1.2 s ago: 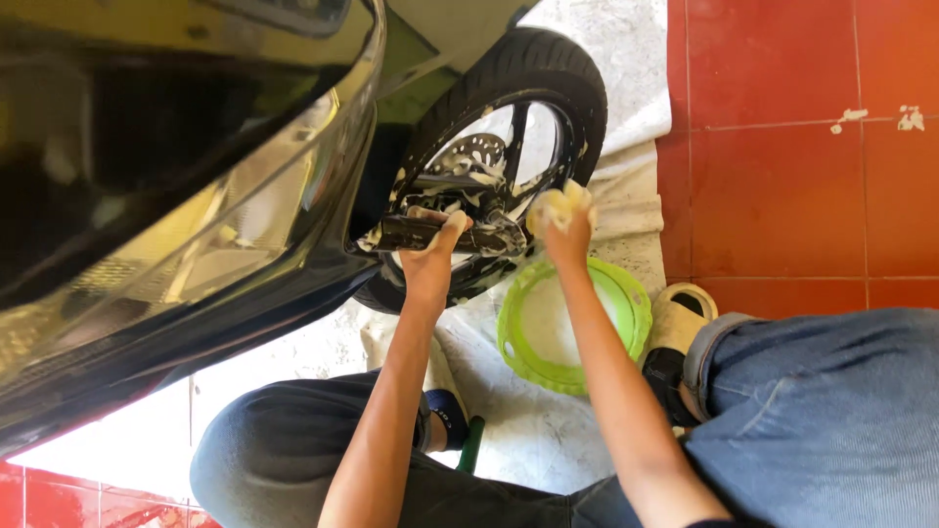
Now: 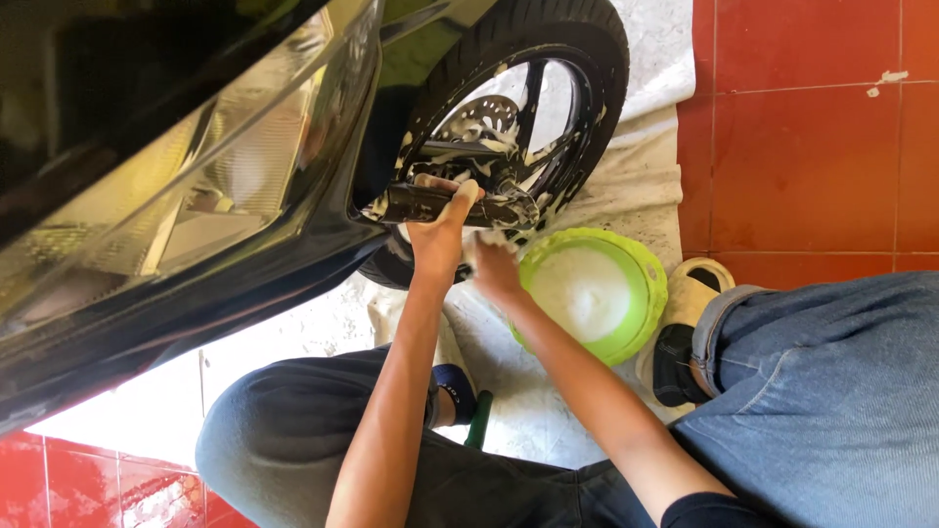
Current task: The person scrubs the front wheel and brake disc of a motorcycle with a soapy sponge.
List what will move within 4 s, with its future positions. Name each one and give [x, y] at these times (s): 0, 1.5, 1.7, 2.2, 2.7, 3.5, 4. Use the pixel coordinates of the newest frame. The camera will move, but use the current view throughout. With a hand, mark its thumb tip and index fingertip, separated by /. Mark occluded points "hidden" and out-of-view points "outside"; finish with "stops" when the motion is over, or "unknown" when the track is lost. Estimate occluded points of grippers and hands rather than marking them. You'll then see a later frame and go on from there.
yellow soapy sponge: [487, 243] hidden [453, 274] [566, 222] [497, 100] [597, 100] [525, 86]
left hand: [473, 186]/[457, 196] [482, 190]/[471, 186] [470, 193]/[444, 179] [464, 190]/[453, 200] [460, 175]/[454, 189] [469, 181]/[456, 197] [464, 183]/[456, 197]
right hand: [478, 264]/[478, 231] [435, 286]/[435, 262] [439, 286]/[438, 265] [553, 227]/[591, 211] [483, 101]/[496, 90] [585, 106]/[617, 84] [516, 77]/[523, 75]

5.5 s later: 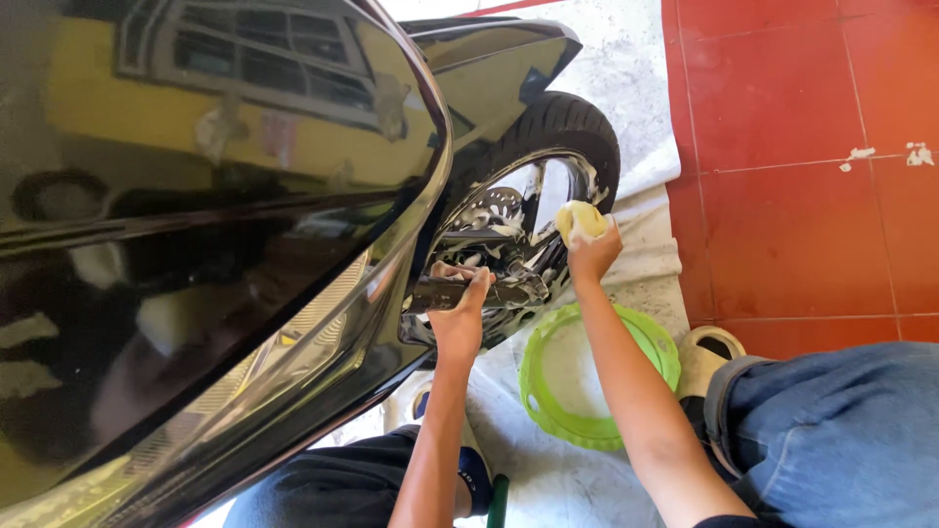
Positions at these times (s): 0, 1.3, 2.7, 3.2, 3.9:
yellow soapy sponge: [581, 221] [566, 263] [539, 237] stops
right hand: [571, 223]/[602, 216] [575, 248]/[573, 253] [546, 218]/[528, 221] [560, 227]/[528, 235] [553, 234]/[542, 223]

